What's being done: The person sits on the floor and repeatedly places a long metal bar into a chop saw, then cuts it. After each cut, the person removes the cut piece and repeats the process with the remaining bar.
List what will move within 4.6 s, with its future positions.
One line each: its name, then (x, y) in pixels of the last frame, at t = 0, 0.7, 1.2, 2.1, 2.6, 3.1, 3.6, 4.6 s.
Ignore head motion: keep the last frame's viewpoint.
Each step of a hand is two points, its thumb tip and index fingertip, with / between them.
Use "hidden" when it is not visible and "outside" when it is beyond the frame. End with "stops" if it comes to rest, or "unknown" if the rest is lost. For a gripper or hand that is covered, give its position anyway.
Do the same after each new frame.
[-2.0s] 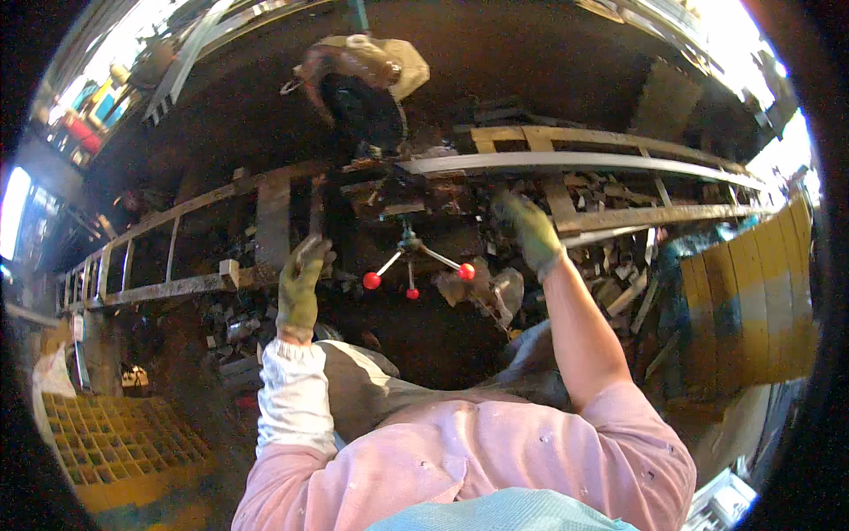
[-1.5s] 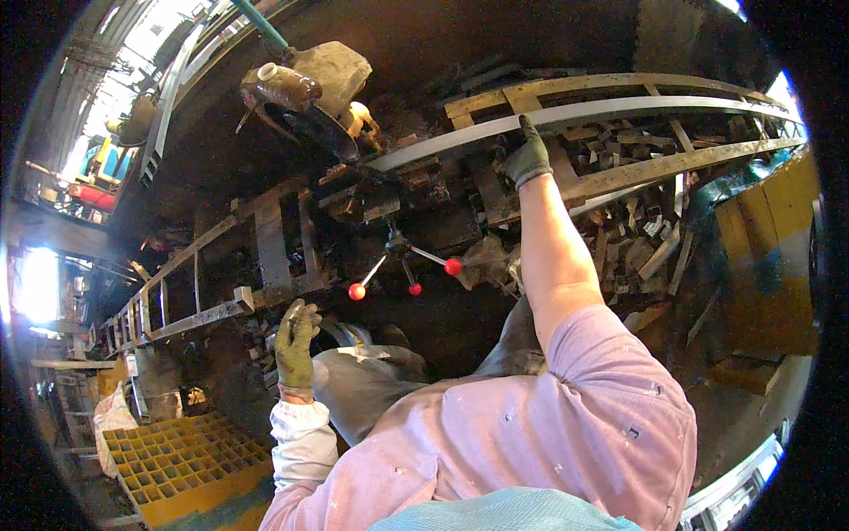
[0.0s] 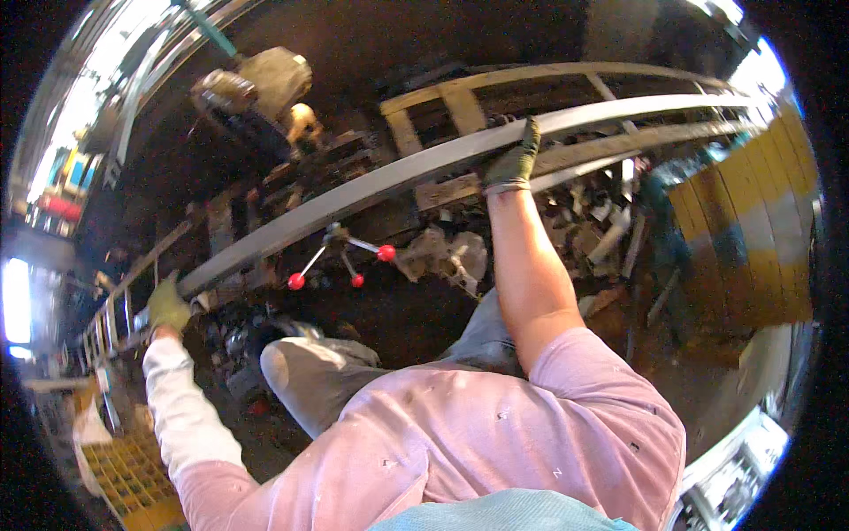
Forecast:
long silver metal bar: (458, 149) (401, 132) (450, 112) (428, 125) (358, 162) (327, 178) stops
left hand: (181, 297)/(173, 273) (233, 211)/(230, 200) (231, 206)/(230, 200) (227, 211)/(224, 201) (256, 210)/(252, 196) (197, 252)/(180, 244) (234, 216)/(232, 213) (214, 229)/(214, 226)
right hand: (536, 120)/(512, 115) (426, 118)/(424, 123) (431, 108)/(446, 108) (423, 120)/(446, 104) (436, 110)/(451, 107) (455, 108)/(458, 100) (437, 120)/(438, 113) (425, 141)/(430, 127)

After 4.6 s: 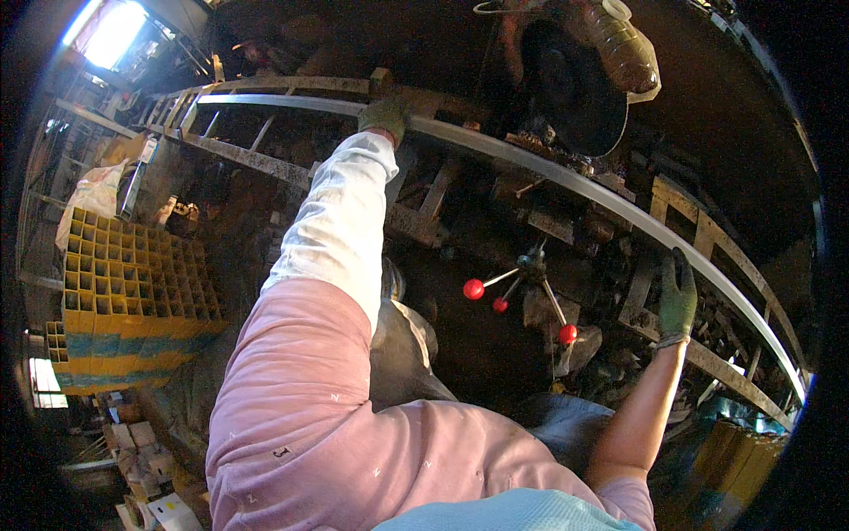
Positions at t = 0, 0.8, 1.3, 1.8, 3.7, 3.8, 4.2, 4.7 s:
long silver metal bar: (537, 165) (561, 160) stops
chop saw head with blue lever: (581, 69) (581, 69) (581, 69) (581, 69) hidden (592, 103) (599, 108) (589, 108)
left hand: (395, 113)/(395, 109) (459, 261)/(460, 224) (508, 269)/(488, 260) (516, 279)/(501, 258) (509, 293)/(505, 279) (497, 287)/(497, 278) (497, 281)/(497, 273) (500, 278)/(498, 267)
right hand: (668, 261)/(674, 248) (492, 295)/(504, 294) (543, 308)/(561, 307) (598, 282)/(626, 279) unknown

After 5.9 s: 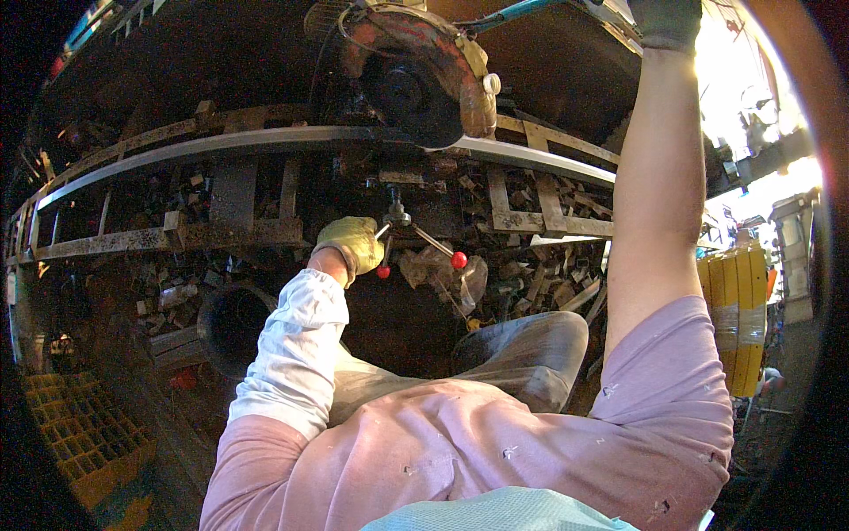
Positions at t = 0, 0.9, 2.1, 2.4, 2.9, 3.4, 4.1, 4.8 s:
chop saw head with blue lever: (415, 77) (416, 88) (444, 84) (444, 84) (438, 84) (428, 81) (398, 48) (386, 54)
right hand: outside (712, 33)/(678, 3) (704, 40)/(676, 16) (703, 47)/(679, 24) (701, 47)/(677, 25) (716, 64)/(693, 42) outside (427, 265)/(438, 237)

